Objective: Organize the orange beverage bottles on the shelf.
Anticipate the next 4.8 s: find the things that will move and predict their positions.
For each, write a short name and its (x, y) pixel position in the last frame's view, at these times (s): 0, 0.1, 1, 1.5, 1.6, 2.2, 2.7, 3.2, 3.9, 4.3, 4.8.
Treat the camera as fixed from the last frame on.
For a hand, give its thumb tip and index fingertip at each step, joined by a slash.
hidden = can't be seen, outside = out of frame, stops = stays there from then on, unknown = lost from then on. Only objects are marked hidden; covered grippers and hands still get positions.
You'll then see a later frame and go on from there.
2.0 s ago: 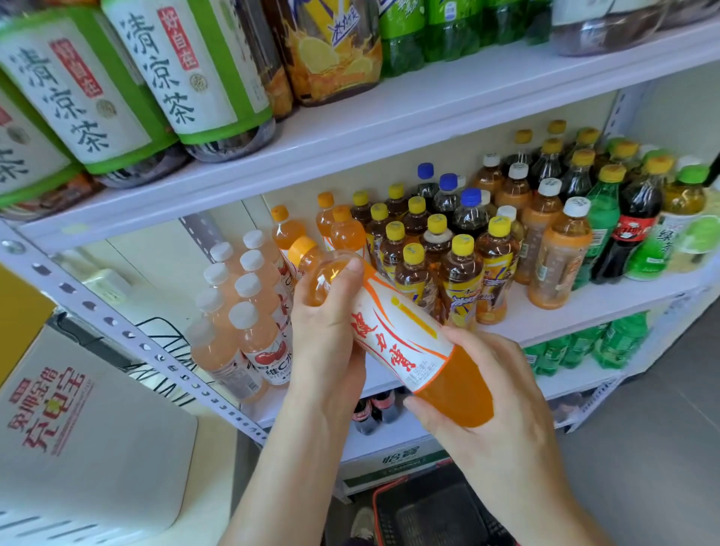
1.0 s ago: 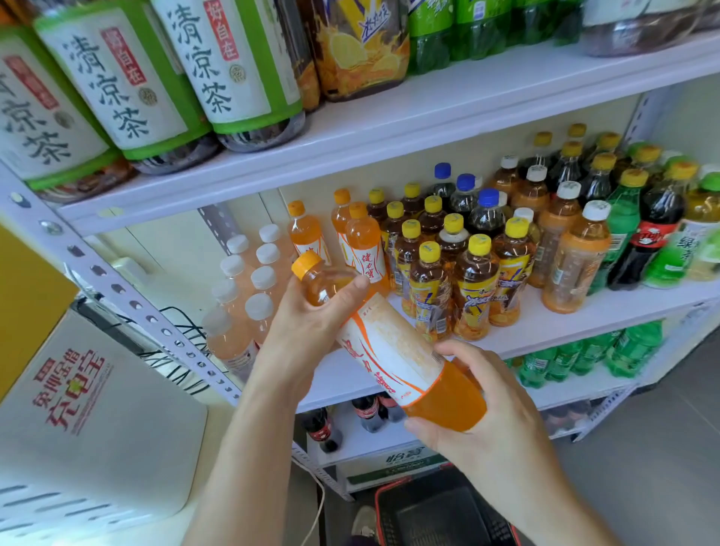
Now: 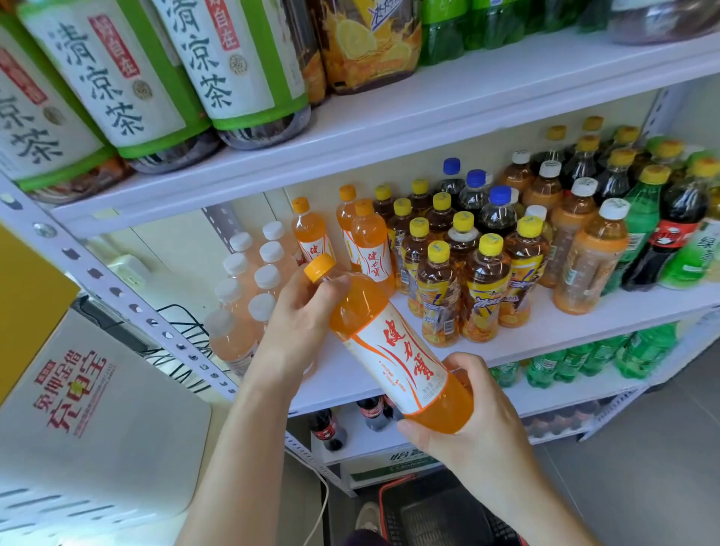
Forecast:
orange soda bottle with white label: (388, 349) (387, 348) (313, 263) (316, 253) (306, 233) stops
orange soda bottle with white label: (372, 247) (372, 247) (372, 247) (372, 247) (372, 247) (362, 287) (381, 335) (400, 313) (390, 325) (391, 323) (382, 326)

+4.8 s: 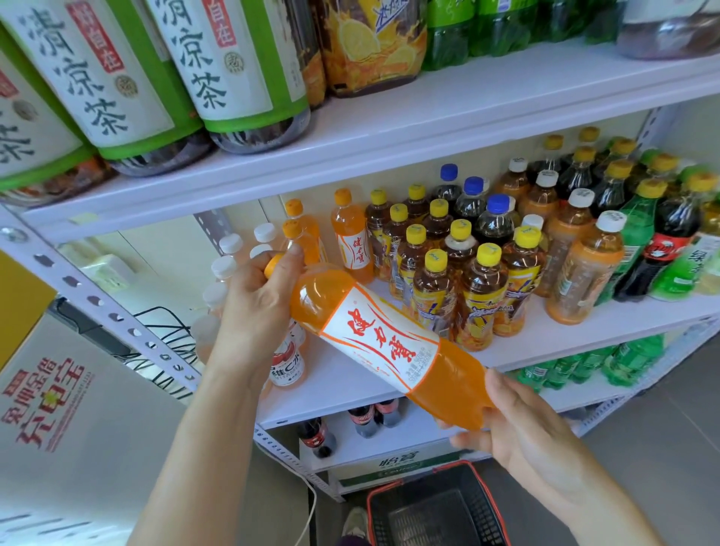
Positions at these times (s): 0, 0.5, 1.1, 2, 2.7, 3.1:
orange soda bottle with white label: (379, 340) (389, 346) (366, 344) (334, 327) (308, 285) (299, 279)
left hand: (292, 243)/(310, 267) (307, 274)/(314, 271) (304, 252)/(307, 276) (317, 272)/(311, 275) (311, 261)/(297, 247) (348, 244)/(348, 217)
right hand: (481, 384)/(438, 377) (500, 347)/(440, 400) (433, 395)/(424, 366) (407, 375)/(402, 368) (427, 284)/(428, 248) (428, 280)/(431, 250)

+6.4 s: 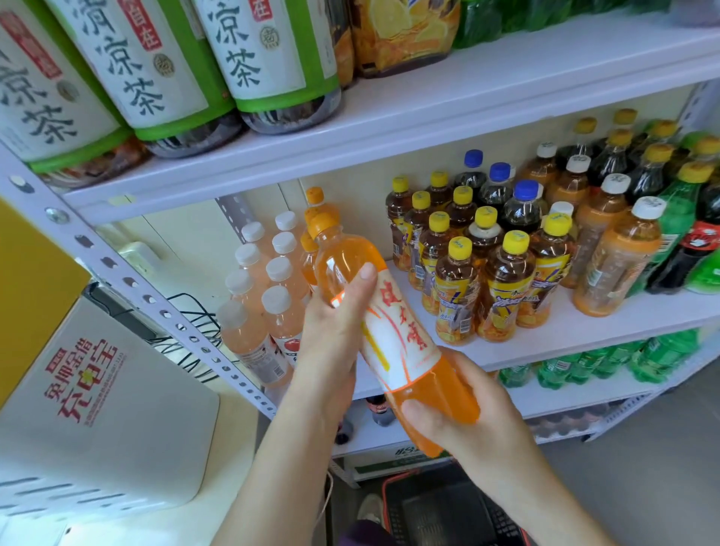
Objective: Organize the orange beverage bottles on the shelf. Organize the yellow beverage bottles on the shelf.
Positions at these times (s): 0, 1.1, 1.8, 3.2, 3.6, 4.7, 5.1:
orange soda bottle with white label: hidden (343, 345) (316, 323) (380, 348) stops

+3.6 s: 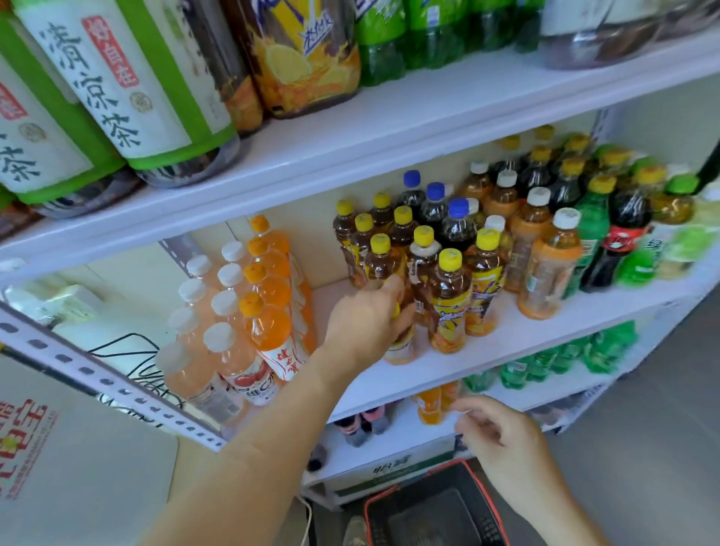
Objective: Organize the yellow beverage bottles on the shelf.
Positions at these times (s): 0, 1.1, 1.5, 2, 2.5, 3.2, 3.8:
iced tea bottle with yellow cap and label: (396, 326) hidden hidden hidden hidden (427, 382) (415, 368)

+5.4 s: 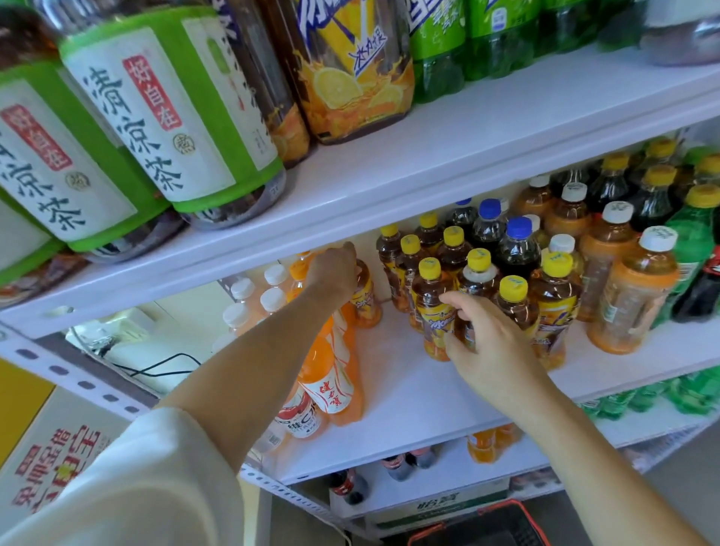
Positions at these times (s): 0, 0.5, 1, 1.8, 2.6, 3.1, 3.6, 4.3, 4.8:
iced tea bottle with yellow cap and label: (361, 293) (362, 287) (363, 290) (347, 310) stops
iced tea bottle with yellow cap and label: (435, 310) (435, 310) (427, 326) (496, 385) (499, 389) (513, 369) (548, 378) (553, 385) (505, 452)
left hand: (350, 266)/(344, 254) (359, 266)/(351, 250) (340, 270)/(351, 241) (386, 423)/(446, 415) (381, 400)/(416, 375) (432, 445)/(408, 367) (485, 438)/(482, 389) (509, 449)/(503, 379) (459, 292)/(482, 282)
right hand: (446, 334)/(439, 295) (421, 299)/(419, 247) (414, 302)/(427, 287) (626, 302)/(592, 281) (645, 307)/(625, 285) (631, 295)/(563, 268) (552, 378)/(517, 326) (538, 414)/(529, 341) (510, 482)/(486, 402)

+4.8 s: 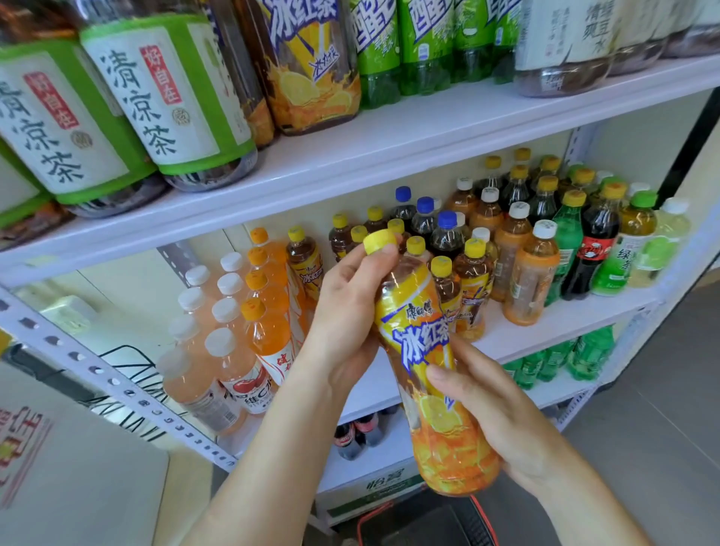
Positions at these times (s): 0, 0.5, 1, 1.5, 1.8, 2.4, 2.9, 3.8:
iced tea bottle with yellow cap and label: (425, 362) (403, 338) (418, 340) (424, 343) (403, 328) (382, 344) (321, 293) (307, 278)
left hand: (394, 250)/(411, 244) (342, 240)/(360, 242) (335, 245)/(343, 245) (349, 259)/(352, 268) (337, 242)/(328, 270) (328, 291)/(326, 294) (317, 264)/(308, 253) (367, 257)/(371, 229)
right hand: (427, 376)/(413, 329) (471, 395)/(451, 356) (492, 342)/(436, 351) (498, 345)/(452, 393) unknown

